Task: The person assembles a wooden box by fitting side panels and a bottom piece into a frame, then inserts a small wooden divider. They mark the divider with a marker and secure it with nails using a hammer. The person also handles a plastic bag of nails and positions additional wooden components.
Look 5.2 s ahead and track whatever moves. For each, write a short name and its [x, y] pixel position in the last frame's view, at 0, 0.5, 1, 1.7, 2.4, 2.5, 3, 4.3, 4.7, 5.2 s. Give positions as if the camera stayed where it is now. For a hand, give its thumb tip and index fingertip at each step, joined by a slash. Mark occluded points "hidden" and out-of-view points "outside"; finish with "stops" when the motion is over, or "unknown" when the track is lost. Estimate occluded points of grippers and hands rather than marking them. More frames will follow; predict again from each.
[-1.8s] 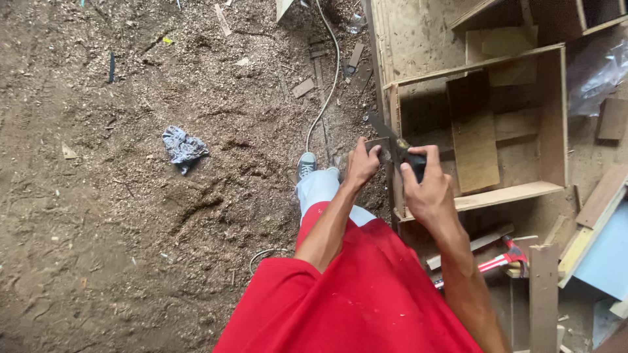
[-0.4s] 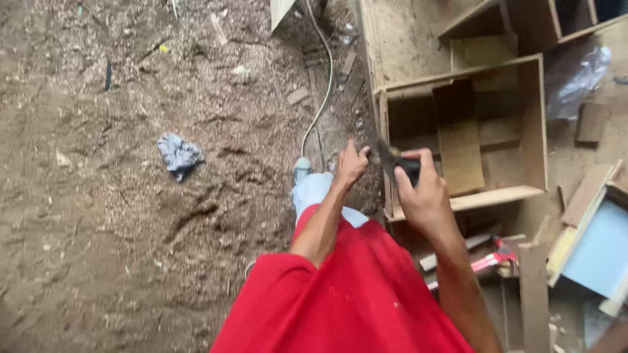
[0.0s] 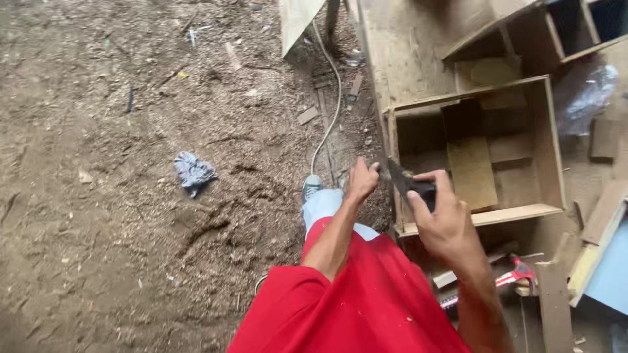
hand saw: [404, 182] [411, 170] [405, 174] [452, 156] outside outside outside outside stops
wooden box frame with crossed slats: [473, 157] [473, 157] [473, 157] [473, 157] [473, 157] [473, 157] [473, 157] [530, 223] [586, 312] outside
small brown plywood square: [380, 172] [384, 169] [377, 174] [347, 189] [527, 223] [552, 228] [584, 293] hidden hidden [618, 341]
left hand: [376, 159]/[365, 155] [376, 166]/[365, 165] [373, 165]/[366, 165] [335, 184]/[339, 191] [438, 192]/[440, 180] [458, 195]/[455, 180] [477, 244]/[479, 231] [492, 143]/[482, 136] [526, 137]/[516, 169] [554, 174]/[539, 168]
right hand: [409, 187]/[418, 173] [409, 181]/[419, 169] [407, 191]/[416, 181] [468, 213]/[482, 199] [506, 300]/[536, 295] [513, 322]/[549, 320] [465, 303]/[491, 304] [461, 255]/[458, 253] [531, 343]/[532, 339] outside/[555, 344]

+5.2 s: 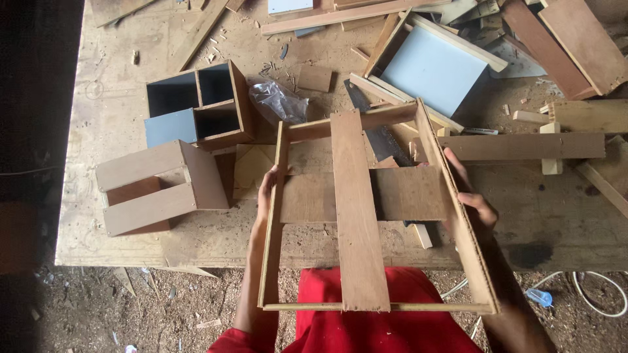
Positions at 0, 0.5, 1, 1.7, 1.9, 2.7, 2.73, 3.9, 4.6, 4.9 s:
wooden box frame with crossed slats: [361, 201] [359, 181] [344, 184] [329, 190] [319, 193] [342, 193] [339, 195] [330, 218] [329, 209] [325, 208]
left hand: [274, 171]/[281, 160] [287, 174]/[268, 135] [278, 192]/[281, 182] [318, 192]/[296, 170] [305, 188]/[277, 178] [232, 190]/[232, 176] [232, 192]/[233, 177] [242, 208]/[251, 214] [261, 206]/[259, 205] [263, 205]/[259, 203]
right hand: [466, 200]/[446, 157] [419, 183]/[423, 155] [405, 217]/[424, 190] [385, 236]/[409, 200] [376, 240]/[406, 194] [314, 225]/[306, 165] [319, 227]/[312, 169] [388, 207]/[406, 223] [376, 200]/[385, 197] [380, 208]/[390, 197]

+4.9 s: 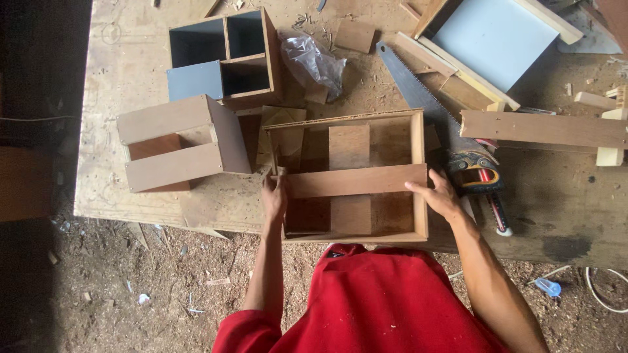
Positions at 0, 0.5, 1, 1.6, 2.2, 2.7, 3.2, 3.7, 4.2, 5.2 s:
wooden box frame with crossed slats: [349, 180] [345, 187] [351, 183] [350, 184] [350, 184] [351, 183] [354, 186] [352, 190] [352, 197] [390, 182]
small brown plywood square: hidden hidden hidden [430, 132] [387, 165] [389, 176] [393, 176] [410, 183] [452, 190] hidden
left hand: [283, 172]/[278, 169] [335, 201]/[316, 181] [333, 199]/[324, 178] [335, 196]/[324, 176] [356, 201]/[336, 168] [355, 199]/[336, 167] [358, 203]/[346, 172] [364, 208]/[347, 170] [355, 183]/[330, 162] [391, 159]/[367, 161]
right hand: [408, 186]/[419, 176] [425, 157]/[434, 142] [439, 153]/[433, 134] [422, 150]/[448, 130] [384, 180]/[400, 155] [387, 191]/[401, 162] [386, 188]/[404, 166] [400, 196]/[420, 171] [433, 199]/[458, 180] [470, 223]/[460, 199]

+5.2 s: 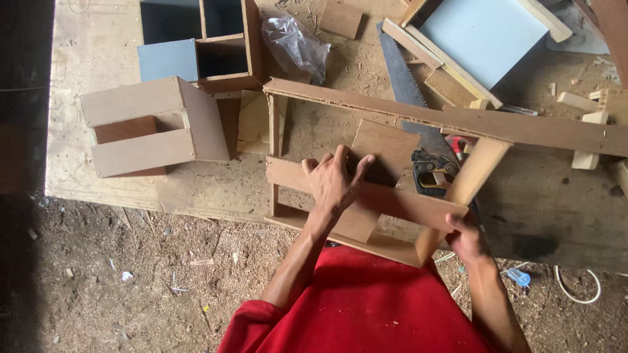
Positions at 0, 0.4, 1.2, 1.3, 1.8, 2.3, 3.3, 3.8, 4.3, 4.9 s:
wooden box frame with crossed slats: [373, 176] [345, 144] [331, 163] [338, 163] [304, 176] [300, 198] [330, 180] [319, 145] stops
small brown plywood square: hidden hidden [410, 200] [401, 184] [393, 182] [377, 193] stops
pale wooden block: [450, 88] [450, 88] [450, 88] [450, 88] [450, 88] [450, 88] [450, 88] [450, 88] [450, 88] [459, 67]
wooden drawer with light blue bottom: [481, 37] [481, 37] [481, 37] [481, 37] [481, 37] [481, 37] [481, 37] [481, 37] [483, 11] [489, 0]
short pinkish wooden strip: [412, 44] [412, 44] [412, 44] [412, 44] [412, 44] [412, 44] [412, 44] [412, 44] [423, 23] [423, 22]
left hand: [370, 157]/[348, 157] [299, 119]/[310, 124] [340, 104]/[343, 123] [349, 103]/[352, 124] [308, 128]/[318, 143] [297, 149]/[313, 146] [270, 210]/[291, 197] [266, 206]/[258, 204] [431, 71]/[426, 62] [435, 81]/[448, 53]
right hand: [448, 221]/[441, 195] [446, 307]/[409, 218] [391, 200]/[392, 179] [389, 188]/[393, 167] [394, 190]/[398, 174] [407, 198]/[424, 183] [398, 201]/[415, 211] [439, 139]/[439, 142] [480, 92]/[485, 87] [480, 68]/[485, 67]

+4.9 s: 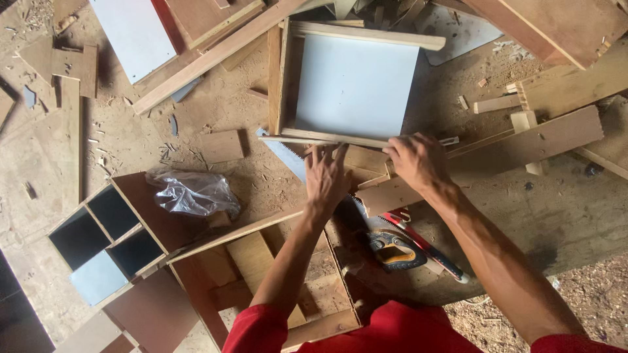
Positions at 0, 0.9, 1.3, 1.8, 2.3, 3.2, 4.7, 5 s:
wooden box frame with crossed slats: [267, 286] [267, 286] [272, 289] [280, 283] [296, 282] [291, 310] [257, 352] [244, 352]
pale wooden block: [365, 160] [250, 273] [280, 299] [281, 311] [285, 300] [296, 300] [203, 342] outside
wooden drawer with light blue bottom: [353, 86] [368, 117] stops
short pinkish wooden strip: [299, 141] [319, 154] stops
left hand: [351, 175]/[346, 145] [267, 289]/[241, 275] [286, 320]/[264, 305] [291, 328]/[265, 314] [299, 318]/[275, 311] [297, 322]/[279, 299] outside outside/[233, 349]
right hand: [388, 146]/[392, 142] [371, 281]/[372, 276] [354, 302]/[360, 277] [365, 303]/[373, 276] [380, 302]/[391, 269] [373, 332]/[377, 298] [326, 332]/[332, 312] [309, 349]/[301, 343]

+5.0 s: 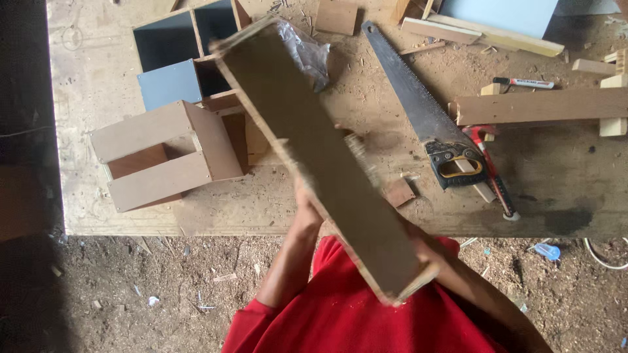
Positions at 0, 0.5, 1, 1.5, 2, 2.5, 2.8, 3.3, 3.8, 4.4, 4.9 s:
wooden box frame with crossed slats: [319, 162] [343, 180] [317, 185] [313, 187] [350, 178] [353, 179] [353, 179] [344, 174] stops
small brown plywood square: [397, 192] [399, 192] [400, 193] [401, 193] [469, 177] [528, 172] [528, 181] stops
pale wooden block: [355, 149] [398, 138] [370, 154] [370, 158] [414, 154] [340, 162] [351, 175] [365, 172] [368, 180] stops
left hand: [322, 156]/[327, 138] [412, 152]/[387, 150] [382, 164]/[359, 158] [380, 169]/[359, 157] [422, 173]/[398, 157] [352, 177]/[328, 163] [364, 188]/[339, 176] [378, 184]/[350, 170] [377, 189]/[362, 163] [387, 190]/[362, 162] [317, 187]/[297, 176]
right hand: [362, 194]/[350, 195] [450, 183]/[431, 181] [413, 190]/[411, 178] [408, 192]/[406, 177] [469, 173]/[488, 167] [494, 184]/[509, 176] [452, 194]/[462, 188] [419, 192]/[426, 186] [422, 199]/[425, 195] [419, 199]/[423, 194] [422, 200]/[426, 203]

